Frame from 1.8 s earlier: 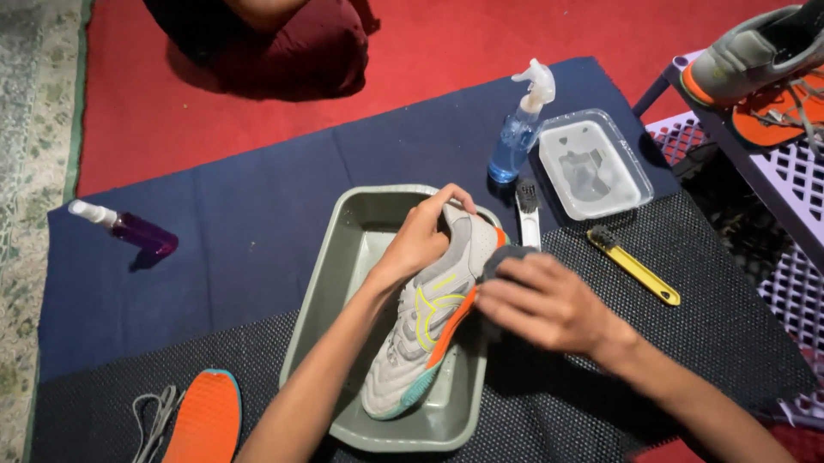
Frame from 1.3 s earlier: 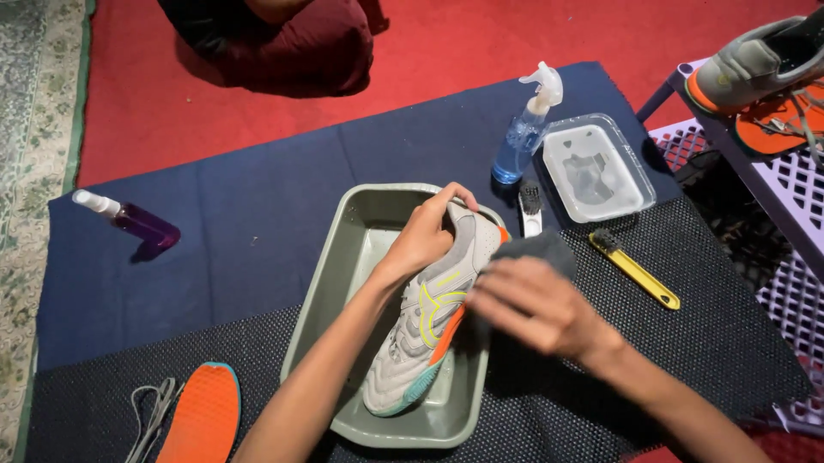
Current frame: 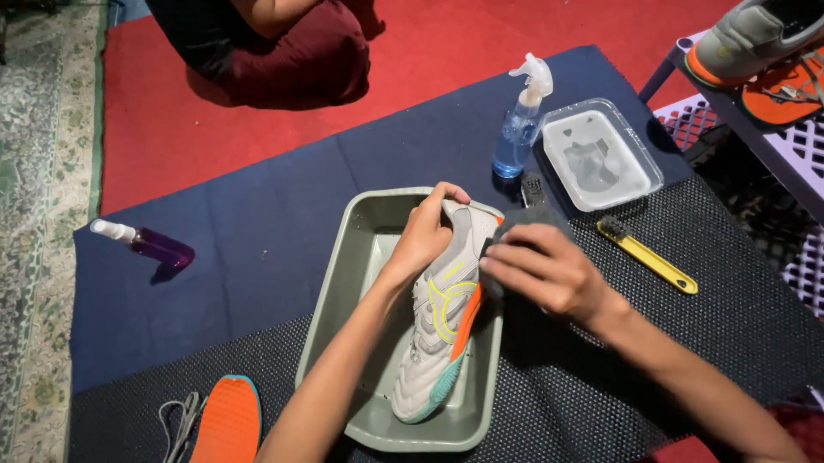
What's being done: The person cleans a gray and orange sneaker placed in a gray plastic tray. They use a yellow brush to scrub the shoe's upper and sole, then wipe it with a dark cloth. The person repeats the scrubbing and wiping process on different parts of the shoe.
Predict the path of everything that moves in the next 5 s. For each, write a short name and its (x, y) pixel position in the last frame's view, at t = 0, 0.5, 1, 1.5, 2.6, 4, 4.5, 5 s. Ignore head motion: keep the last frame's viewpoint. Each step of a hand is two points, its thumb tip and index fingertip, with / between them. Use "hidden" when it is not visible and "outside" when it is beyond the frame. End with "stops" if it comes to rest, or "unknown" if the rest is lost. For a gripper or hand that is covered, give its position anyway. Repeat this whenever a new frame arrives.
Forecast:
dark gray and yellow cloth: (523, 234) (493, 278) (501, 282) (523, 243) (540, 330) stops
yellow brush: (646, 255) (646, 255) (646, 255) (646, 255) (646, 255) (620, 181) (598, 210) (544, 237)
left hand: (441, 228)/(470, 202) (442, 226)/(469, 199) (440, 227)/(469, 198) (442, 229)/(470, 198) (445, 227)/(464, 198) (478, 243)/(477, 204) (476, 239)/(484, 217) (469, 233)/(486, 221)
right hand: (497, 267)/(489, 263) (479, 302)/(473, 300) (473, 316)/(468, 311) (493, 276)/(483, 271) (532, 308)/(537, 261) (611, 184)/(617, 171) (599, 226)/(583, 209) (526, 274)/(505, 275)

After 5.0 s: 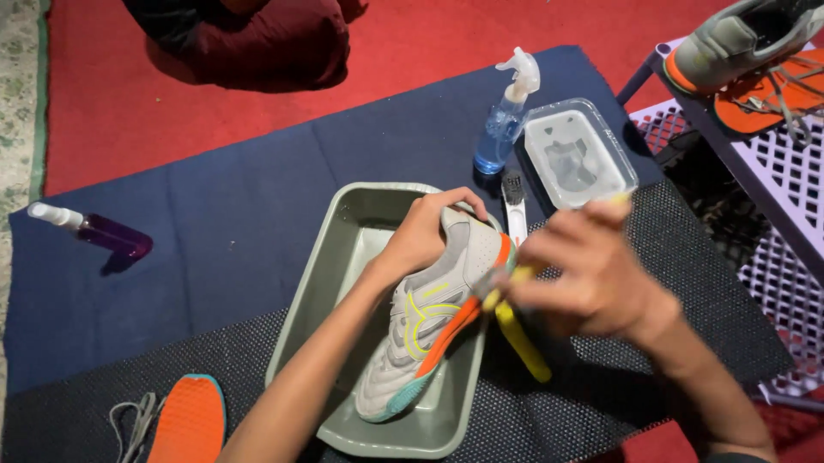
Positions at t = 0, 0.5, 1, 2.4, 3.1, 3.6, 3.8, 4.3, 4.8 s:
yellow brush: (554, 251) (556, 216) (562, 217) (520, 258) (526, 238) (499, 273) (523, 251) (556, 233) (557, 229)
left hand: (461, 234)/(480, 223) (460, 237)/(475, 222) (466, 240)/(474, 224) (462, 237)/(473, 221) (476, 243)/(474, 217) (475, 238)/(475, 215) (474, 239)/(474, 215) (478, 236)/(483, 209) (465, 240)/(481, 219)
right hand: (522, 281)/(500, 282) (522, 262)/(512, 256) (510, 278)/(511, 251) (488, 302)/(483, 294) (494, 297)/(508, 266) (483, 300)/(484, 301) (497, 278)/(502, 277) (527, 245)/(527, 260) (524, 256)/(529, 255)

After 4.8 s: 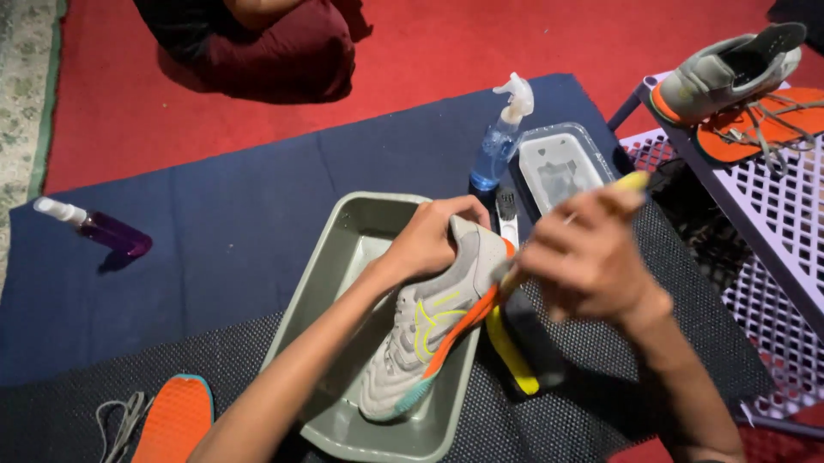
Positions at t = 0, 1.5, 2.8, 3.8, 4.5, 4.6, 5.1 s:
yellow brush: (570, 229) (539, 268) (575, 227) (574, 254) (564, 235) (534, 260) (540, 255)
left hand: (468, 249)/(485, 229) (460, 245)/(479, 212) (470, 247)/(478, 212) (462, 249)/(476, 214) (460, 242)/(474, 216) (446, 244)/(475, 215) (456, 241)/(477, 220)
right hand: (528, 263)/(532, 263) (498, 289)/(509, 304) (535, 248)/(531, 255) (522, 251)/(532, 242) (535, 260)/(511, 255) (495, 297)/(473, 277) (504, 292)/(485, 279)

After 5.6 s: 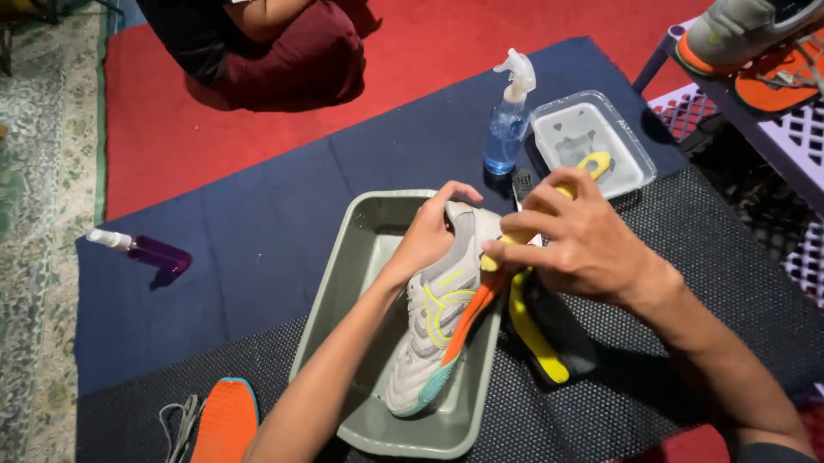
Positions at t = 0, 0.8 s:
yellow brush: (545, 212) (512, 247)
right hand: (522, 246)/(484, 240) (490, 296)/(466, 289)

